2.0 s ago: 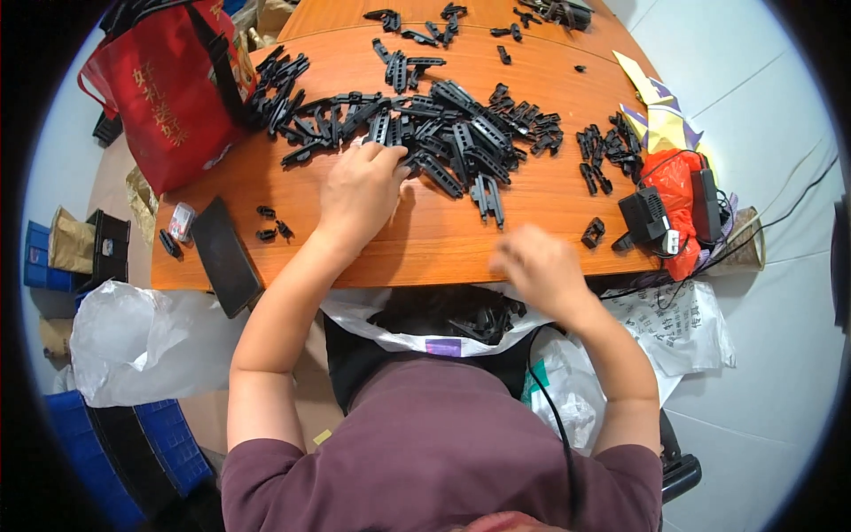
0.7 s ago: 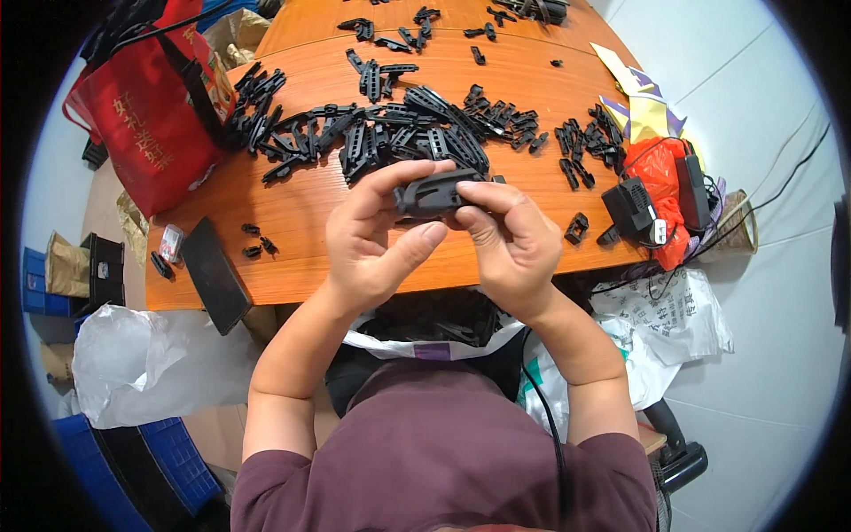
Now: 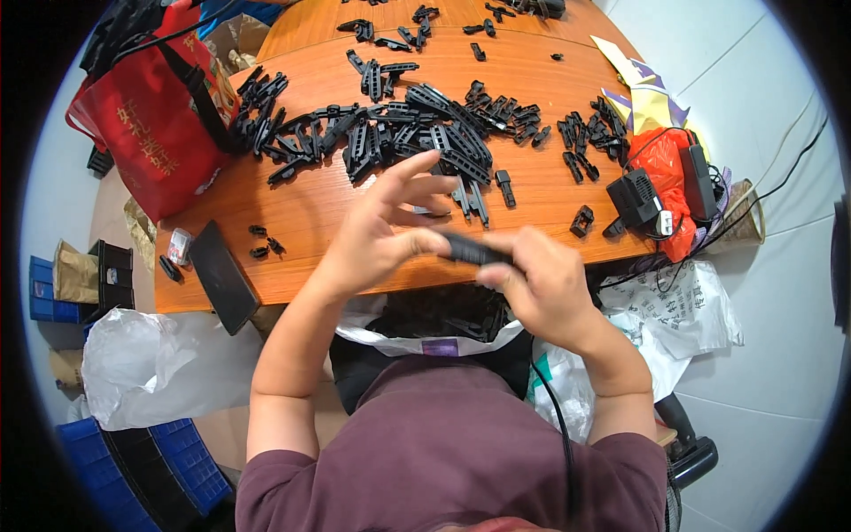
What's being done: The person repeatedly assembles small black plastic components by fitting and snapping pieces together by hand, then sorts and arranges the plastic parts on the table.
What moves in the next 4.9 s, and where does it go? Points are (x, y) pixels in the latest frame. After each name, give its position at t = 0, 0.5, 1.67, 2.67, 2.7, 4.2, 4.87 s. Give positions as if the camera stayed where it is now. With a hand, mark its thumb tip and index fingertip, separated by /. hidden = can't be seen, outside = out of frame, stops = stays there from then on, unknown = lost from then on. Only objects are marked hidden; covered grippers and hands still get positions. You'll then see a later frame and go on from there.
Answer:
long black plastic clip body: hidden (427, 203) (458, 234) hidden hidden hidden hidden
short black plastic clip lever: (505, 188) (513, 180) (464, 243) hidden hidden hidden hidden
long black plastic clip body: hidden hidden hidden (403, 149) (406, 150) (456, 253) hidden
short black plastic clip lever: hidden hidden hidden (534, 145) (523, 152) (471, 256) hidden
left hand: (449, 230)/(441, 174) (412, 215)/(414, 209) (447, 255)/(455, 221) (391, 146)/(392, 152) (398, 145)/(404, 151) (449, 263)/(448, 224) (404, 183)/(402, 182)
right hand: (486, 272)/(493, 244) (509, 190)/(529, 185) (476, 248)/(481, 217) (542, 164)/(538, 152) (529, 164)/(517, 147) (473, 267)/(484, 252) (550, 143)/(553, 140)

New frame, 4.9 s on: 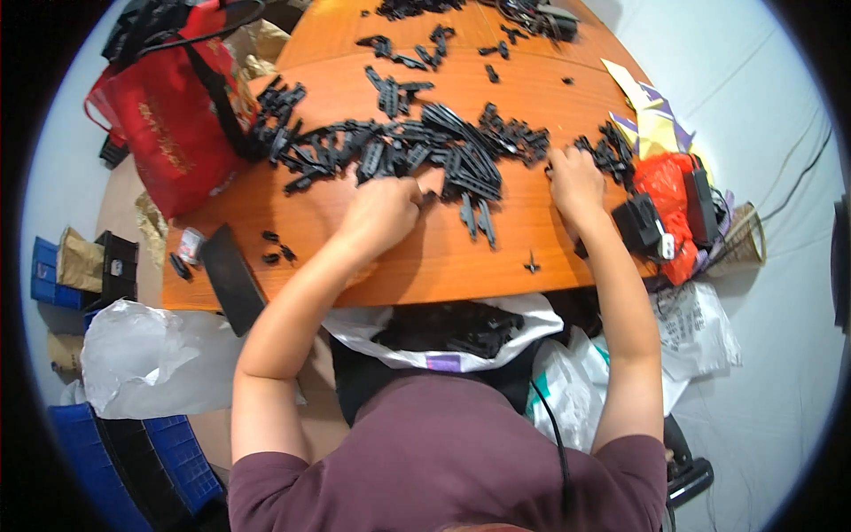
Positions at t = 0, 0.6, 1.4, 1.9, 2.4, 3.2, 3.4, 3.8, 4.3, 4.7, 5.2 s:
long black plastic clip body: (423, 197) (440, 179) (451, 217) (461, 289) hidden hidden hidden hidden hidden hidden hidden
short black plastic clip lever: (551, 168) (478, 200) (470, 231) (477, 294) hidden hidden hidden hidden hidden hidden hidden
long black plastic clip body: hidden hidden hidden hidden (381, 165) (432, 180) (440, 186) (427, 202) hidden hidden hidden
short black plastic clip lever: hidden hidden hidden hidden (531, 157) (434, 203) (440, 204) (442, 216) hidden hidden hidden
long black plastic clip body: hidden hidden hidden hidden hidden hidden hidden hidden hidden (370, 214) (395, 201)
short black plastic clip lever: hidden hidden hidden hidden hidden hidden hidden hidden hidden (543, 142) (497, 157)
left hand: (412, 201)/(410, 200) (420, 184)/(417, 172) (455, 245)/(447, 195) (433, 275)/(435, 230) (392, 183)/(375, 175) (420, 182)/(442, 170) (428, 198)/(441, 178) (424, 229)/(427, 189) (381, 201)/(377, 184) (362, 211)/(350, 211) (396, 192)/(405, 188)
right hand: (554, 165)/(557, 162) (485, 222)/(485, 207) (473, 239)/(493, 215) (471, 311)/(483, 284) (547, 164)/(541, 156) (455, 204)/(449, 186) (457, 212)/(454, 192) (443, 223)/(447, 178) (481, 331)/(488, 310) (550, 142)/(545, 138) (505, 162)/(493, 131)

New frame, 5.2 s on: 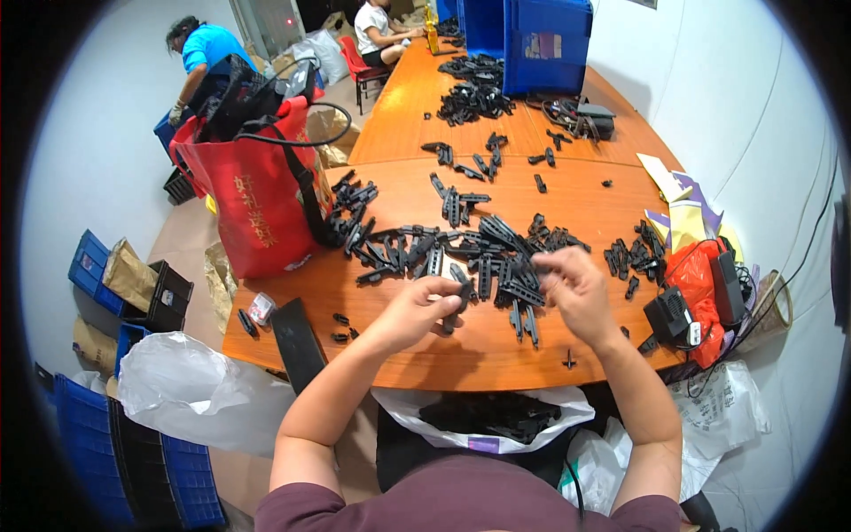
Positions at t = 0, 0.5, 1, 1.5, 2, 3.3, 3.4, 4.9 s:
long black plastic clip body: (456, 303) (496, 285) (498, 271) (515, 299) (509, 322) hidden hidden hidden
short black plastic clip lever: (543, 270) (534, 289) (521, 275) (511, 316) (519, 328) hidden hidden hidden
left hand: (458, 296)/(465, 293) (494, 278)/(502, 274) (495, 269)/(503, 257) (504, 309)/(508, 287) (498, 341)/(504, 311) (491, 278)/(508, 267) (487, 281)/(504, 265) (489, 277)/(477, 272)
right hand: (549, 274)/(539, 248) (544, 294)/(537, 280) (532, 282)/(528, 272) (523, 317)/(524, 309) (521, 333)/(526, 305) (540, 301)/(539, 283) (529, 301)/(529, 283) (551, 315)/(552, 311)

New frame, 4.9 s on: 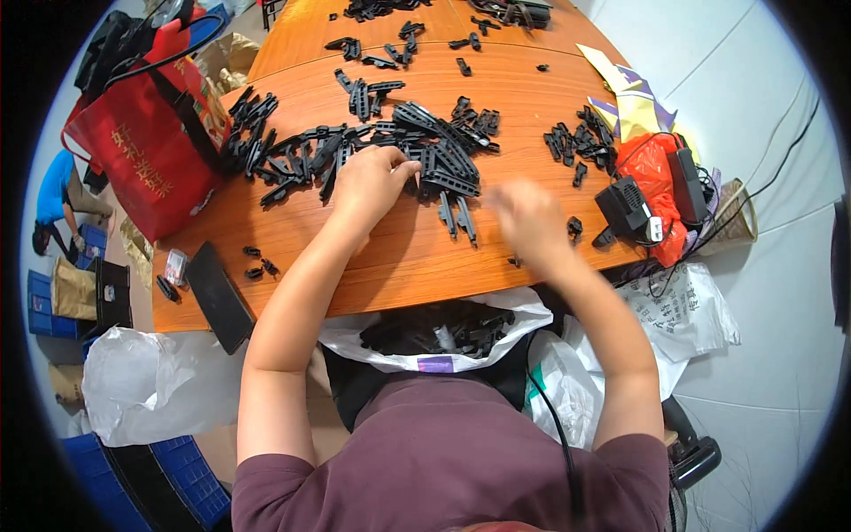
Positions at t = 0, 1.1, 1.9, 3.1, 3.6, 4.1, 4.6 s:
long black plastic clip body: hidden hidden hidden (444, 188) (425, 195) (435, 204) (461, 310)
short black plastic clip lever: hidden hidden hidden (495, 140) (443, 211) (444, 217) (474, 312)
left hand: (416, 167)/(402, 164) (427, 230)/(423, 177) (438, 247)/(426, 180) (442, 186)/(440, 175) (420, 189)/(433, 188) (435, 236)/(436, 193) (431, 252)/(437, 211)
right hand: (494, 205)/(495, 201) (447, 228)/(454, 203) (451, 237)/(467, 222) (494, 149)/(496, 142) (463, 214)/(466, 193) (464, 225)/(466, 206) (476, 314)/(479, 295)

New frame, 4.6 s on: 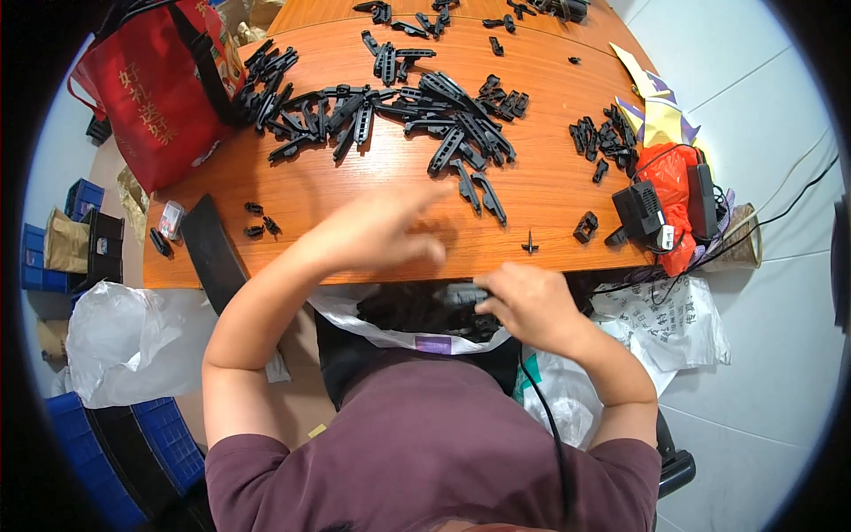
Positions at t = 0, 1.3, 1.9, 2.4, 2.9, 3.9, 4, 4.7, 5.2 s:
long black plastic clip body: hidden (459, 168) (469, 180) (474, 304) hidden hidden hidden hidden hidden
short black plastic clip lever: hidden (460, 188) (476, 196) (486, 309) hidden hidden hidden hidden hidden
long black plastic clip body: (467, 188) (467, 188) (467, 188) (467, 188) (427, 164) (455, 201) (462, 225) hidden hidden
short black plastic clip lever: hidden hidden hidden hidden (501, 107) (471, 206) (475, 231) hidden hidden
long black plastic clip body: (489, 198) (489, 198) (489, 198) (489, 198) (489, 198) (489, 198) (489, 198) (458, 169) (424, 142)
short black plastic clip lever: hidden hidden hidden hidden hidden hidden hidden (498, 102) (471, 137)
left hand: (441, 231)/(451, 188) (457, 159)/(470, 162) (460, 216)/(472, 167) (447, 204)/(462, 171) (425, 174)/(418, 164) (455, 222)/(460, 182) (456, 249)/(466, 208) (444, 182)/(437, 171) (419, 133)/(433, 133)
right hand: (481, 300)/(486, 281) (475, 205)/(471, 181) (491, 200)/(506, 162) (484, 313)/(489, 291) (500, 118)/(507, 115) (473, 210)/(475, 181) (481, 240)/(483, 218) (496, 96)/(508, 91) (489, 149)/(470, 135)

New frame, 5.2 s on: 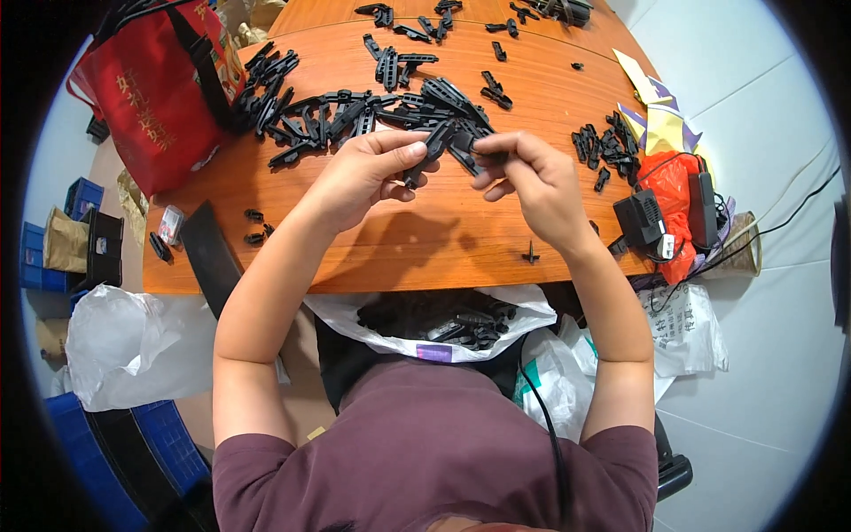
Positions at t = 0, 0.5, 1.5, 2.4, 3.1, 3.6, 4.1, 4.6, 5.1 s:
long black plastic clip body: (428, 152) (464, 176) (448, 331) hidden hidden hidden hidden hidden hidden
short black plastic clip lever: (476, 148) (467, 191) hidden hidden hidden hidden hidden hidden hidden
long black plastic clip body: hidden hidden (467, 162) (435, 157) (459, 200) hidden hidden hidden hidden
short black plastic clip lever: (497, 98) (497, 98) (497, 98) (444, 182) (466, 213) hidden hidden hidden hidden
long black plastic clip body: hidden hidden hidden hidden hidden hidden (394, 137) (432, 155) (469, 297)
short black plastic clip lever: (491, 82) (491, 82) (491, 82) (491, 82) (491, 82) (491, 82) (456, 67) (438, 170) (485, 300)
left hand: (424, 143)/(437, 142) (450, 198)/(457, 169) (456, 168)/(465, 152) (431, 155)/(441, 152) (449, 220)/(459, 183) (429, 135)/(428, 131) (393, 125)/(404, 136) (440, 180)/(438, 144) (441, 210)/(445, 174)
right hand: (494, 160)/(475, 146) (470, 202)/(468, 187) (488, 263)/(493, 256) (467, 191)/(460, 174) (470, 219)/(479, 189) (495, 130)/(497, 131) (468, 64)/(459, 54) (451, 181)/(459, 170) (487, 307)/(492, 285)

